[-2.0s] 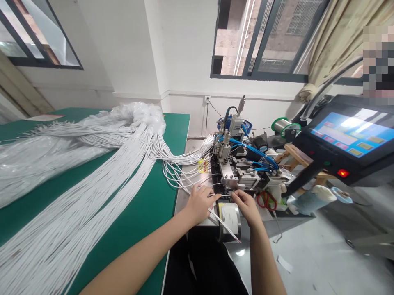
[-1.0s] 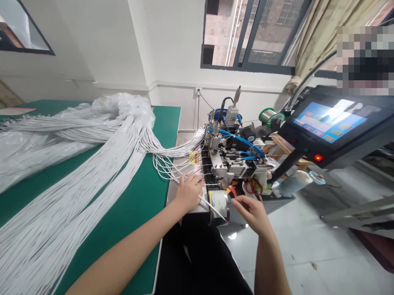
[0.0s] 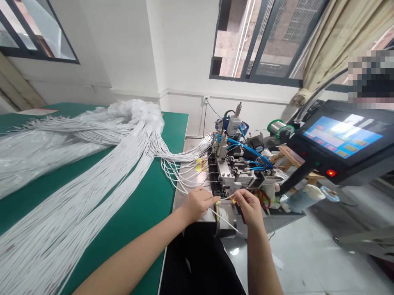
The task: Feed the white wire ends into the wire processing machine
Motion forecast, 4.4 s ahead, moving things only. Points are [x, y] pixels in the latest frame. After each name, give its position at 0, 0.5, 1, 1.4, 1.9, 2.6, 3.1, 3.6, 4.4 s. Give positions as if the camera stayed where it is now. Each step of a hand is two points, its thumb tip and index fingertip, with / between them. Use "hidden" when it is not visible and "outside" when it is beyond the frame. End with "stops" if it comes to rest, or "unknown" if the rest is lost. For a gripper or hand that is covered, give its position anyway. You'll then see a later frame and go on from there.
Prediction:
white wire: [225, 199] [221, 192] [220, 194] [213, 182] stops
white wire: [224, 220] [221, 220] [222, 220] [220, 220] [224, 217] [225, 203] [223, 194] stops
left hand: [209, 201]/[219, 198] [207, 198]/[217, 193] [207, 197]/[215, 195] [206, 198]/[214, 195] [206, 198]/[214, 194] [218, 205]/[215, 205] [210, 197]/[218, 194] stops
right hand: [236, 193]/[235, 199] [230, 192]/[232, 199] [232, 193]/[234, 201] [240, 221]/[239, 226] [240, 226]/[242, 232] [238, 196]/[237, 203] [231, 192]/[231, 197] stops

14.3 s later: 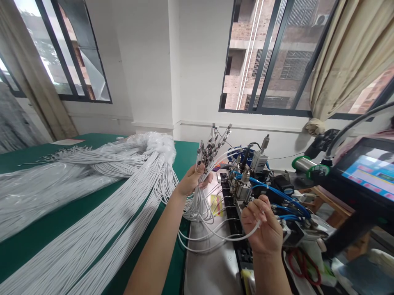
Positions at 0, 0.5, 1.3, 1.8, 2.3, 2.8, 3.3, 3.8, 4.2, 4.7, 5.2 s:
bunch of white wires with metal connectors: [207, 162] [207, 161] [208, 159] [207, 158] [204, 158] [205, 158] [206, 159] [207, 159] [215, 163] [224, 169] [226, 171]
left hand: [203, 165]/[211, 174] [204, 164]/[211, 168] [204, 162]/[210, 173] [204, 161]/[208, 162] [206, 161]/[209, 167] [206, 161]/[209, 168] [213, 165]/[212, 162] [214, 166]/[212, 162] [219, 168]/[219, 166] [226, 175]/[227, 173] [227, 175]/[229, 171]

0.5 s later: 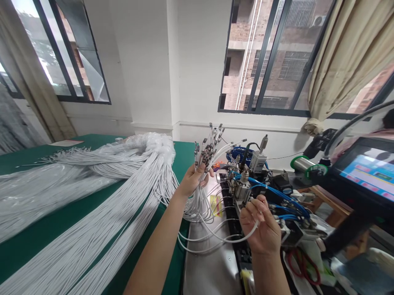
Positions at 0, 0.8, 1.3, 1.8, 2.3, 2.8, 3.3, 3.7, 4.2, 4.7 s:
bunch of white wires with metal connectors: [206, 161] [206, 160] [206, 159] [203, 159] [204, 159] [205, 159] [206, 160] [213, 163] [223, 170] [225, 172]
left hand: [203, 165]/[210, 169] [203, 162]/[209, 174] [202, 161]/[207, 163] [205, 162]/[208, 167] [205, 162]/[208, 169] [212, 165]/[211, 162] [213, 167]/[211, 162] [218, 168]/[218, 166] [225, 175]/[226, 173] [226, 175]/[228, 171]

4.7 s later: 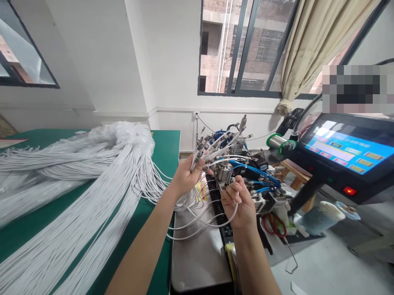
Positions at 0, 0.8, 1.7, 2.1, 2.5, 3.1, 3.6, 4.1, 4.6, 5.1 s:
bunch of white wires with metal connectors: [204, 157] [209, 166] [214, 174] [215, 174] [215, 175] [206, 168] [207, 172] [212, 175] stops
white wire with metal connector: [227, 223] [230, 217] [229, 217] [232, 221] [231, 223] [228, 224] [224, 230] [224, 229] stops
left hand: [205, 160]/[209, 156] [212, 170]/[209, 176] [217, 178]/[210, 186] [220, 180]/[211, 190] [221, 180]/[211, 190] [209, 172]/[209, 173] [211, 182]/[207, 182] [216, 191]/[215, 184] stops
right hand: [239, 182]/[239, 179] [246, 182]/[243, 177] [239, 181]/[239, 178] [237, 186]/[238, 182] [231, 191]/[235, 191] [236, 186]/[228, 199] [221, 181]/[217, 188] [227, 182]/[225, 179] [227, 183]/[224, 186] [231, 183]/[226, 188]

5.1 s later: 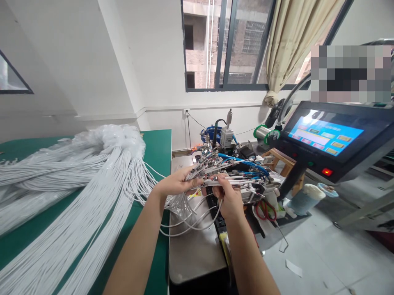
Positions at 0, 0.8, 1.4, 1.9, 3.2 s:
bunch of white wires with metal connectors: [199, 171] [189, 163] [190, 164] stops
left hand: [204, 184]/[206, 179] [192, 173]/[194, 176] [192, 179]/[196, 169] [196, 178]/[193, 178] [195, 179]/[182, 181]
right hand: [219, 176]/[214, 181] [219, 177]/[216, 170] [228, 174]/[222, 172] [227, 173]/[224, 178] [231, 176]/[229, 175]

